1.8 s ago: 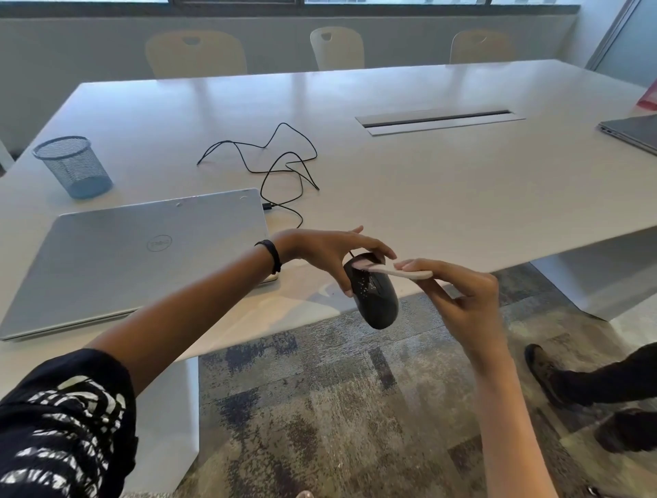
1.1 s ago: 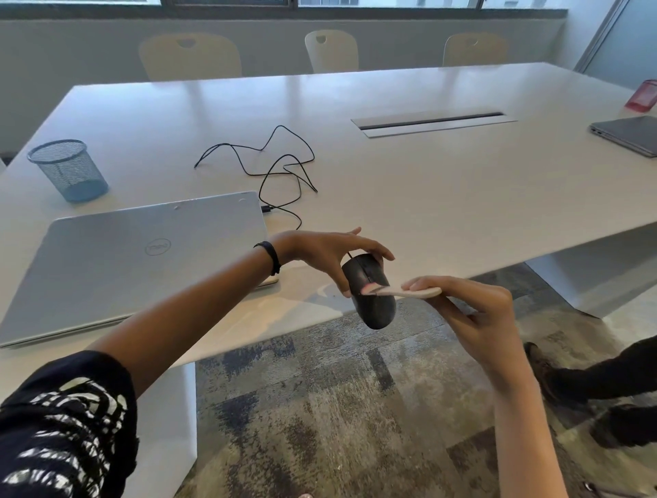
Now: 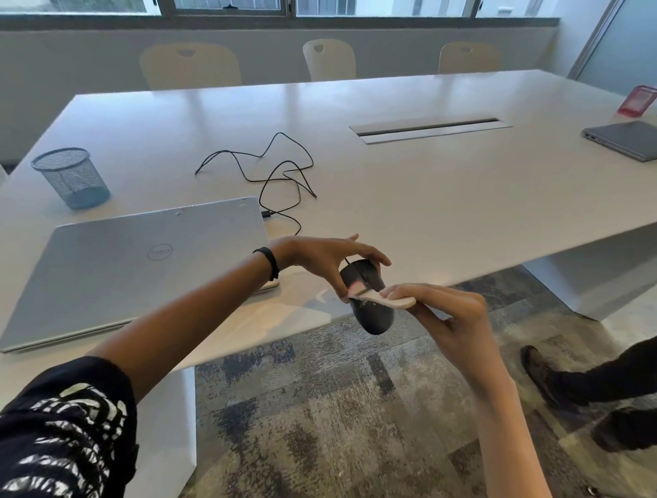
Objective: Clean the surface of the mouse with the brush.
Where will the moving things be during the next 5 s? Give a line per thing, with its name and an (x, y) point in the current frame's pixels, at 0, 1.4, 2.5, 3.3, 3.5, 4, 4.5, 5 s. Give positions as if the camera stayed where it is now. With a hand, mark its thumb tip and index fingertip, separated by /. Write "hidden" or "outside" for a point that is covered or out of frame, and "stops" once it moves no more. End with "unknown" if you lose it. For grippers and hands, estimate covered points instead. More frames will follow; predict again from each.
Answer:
black wired mouse: (368, 298) (356, 295) (357, 298) (358, 297) (357, 295) (350, 297) stops
wooden brush with pink-tipped bristles: (380, 298) (390, 306) (384, 304) (380, 275) (387, 287) (398, 295) (400, 294) (400, 289)
left hand: (352, 300)/(388, 264) (338, 300)/(376, 264) (341, 302)/(376, 266) (344, 301)/(378, 265) (342, 300)/(377, 264) (336, 301)/(371, 265) stops
right hand: (400, 301)/(390, 289) (411, 306)/(404, 292) (406, 301)/(400, 276) (396, 264)/(400, 263) (404, 274)/(406, 275) (418, 283)/(420, 285) (421, 277)/(419, 275) (421, 273)/(417, 268)

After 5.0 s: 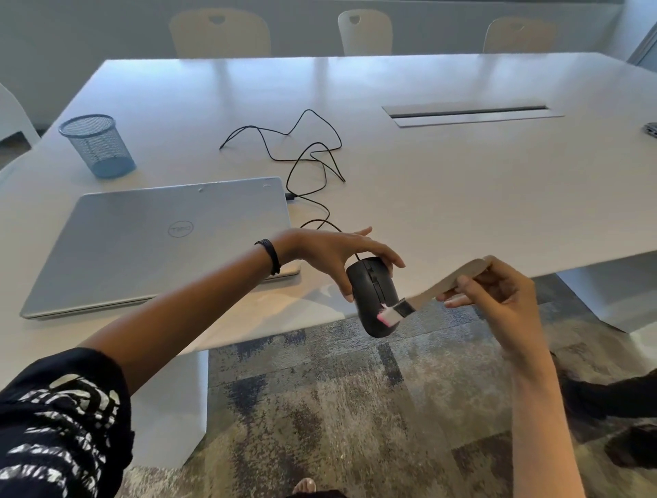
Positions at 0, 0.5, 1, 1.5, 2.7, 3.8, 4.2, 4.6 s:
black wired mouse: (374, 297) (372, 296) (370, 289) (369, 293) (372, 288) (381, 287) (389, 286) (392, 289)
wooden brush with pink-tipped bristles: (432, 292) (417, 297) (419, 302) (412, 304) (451, 280) (430, 303) (451, 296) (444, 293)
left hand: (360, 298)/(402, 265) (358, 298)/(401, 266) (356, 290)/(398, 257) (356, 294)/(397, 259) (358, 289)/(400, 254) (366, 290)/(405, 252) (372, 291)/(412, 251) (377, 292)/(415, 253)
right hand: (458, 276)/(454, 271) (443, 284)/(440, 277) (443, 290)/(439, 287) (435, 284)/(428, 278) (478, 265)/(474, 256) (453, 304)/(450, 294) (479, 299)/(474, 287) (466, 294)/(470, 285)

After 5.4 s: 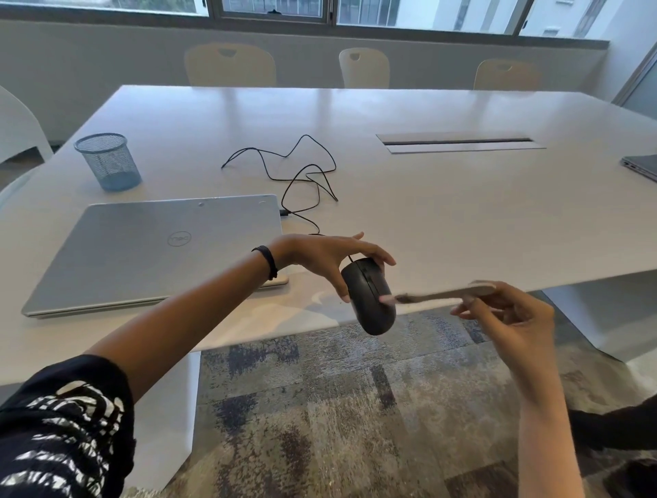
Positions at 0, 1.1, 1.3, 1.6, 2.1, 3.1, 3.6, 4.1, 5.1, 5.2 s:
black wired mouse: (369, 297) (373, 301) (372, 302) (374, 300) (371, 297) (378, 302) (382, 300) (382, 296) (346, 240) (346, 241)
wooden brush with pink-tipped bristles: (436, 295) (442, 295) (442, 300) (441, 294) (433, 316) (423, 290) (452, 309) (481, 271) (417, 194) (413, 194)
left hand: (355, 299)/(392, 263) (359, 304)/(397, 270) (358, 304)/(396, 270) (359, 303)/(398, 268) (356, 301)/(393, 265) (366, 306)/(402, 269) (371, 306)/(406, 267) (372, 301)/(404, 264) (328, 232)/(360, 211) (327, 232)/(358, 212)
right hand: (463, 298)/(461, 288) (452, 296)/(454, 284) (458, 292)/(460, 286) (467, 287)/(470, 277) (458, 313)/(459, 297) (446, 292)/(449, 273) (468, 297)/(474, 290) (512, 269)/(513, 265) (439, 200)/(430, 190) (435, 200)/(426, 190)

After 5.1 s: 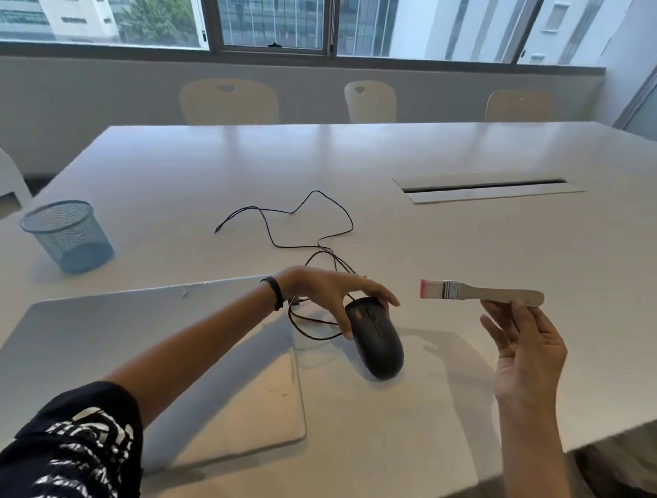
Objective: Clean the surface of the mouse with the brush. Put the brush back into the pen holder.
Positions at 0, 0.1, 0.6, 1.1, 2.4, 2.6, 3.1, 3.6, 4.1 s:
black wired mouse: (376, 338) (375, 339) (378, 348) (392, 349) (379, 336) (379, 336) (379, 336) (379, 336) hidden
wooden brush with pink-tipped bristles: (480, 294) (474, 292) (471, 301) (476, 311) (446, 308) (441, 292) (278, 202) (79, 184) (80, 209)
left hand: (355, 336)/(396, 303) (353, 334)/(392, 303) (349, 338)/(388, 312) (356, 337)/(395, 318) (344, 317)/(380, 296) (333, 307)/(358, 289) (175, 286)/(186, 275) (11, 296)/(21, 281) (64, 266)/(47, 241)
right hand: (512, 301)/(505, 295) (505, 300)/(497, 294) (505, 312)/(493, 304) (510, 321)/(499, 311) (476, 309)/(473, 302) (473, 295)/(472, 286) (311, 195)/(307, 191) (111, 181)/(108, 177) (86, 192)/(96, 195)

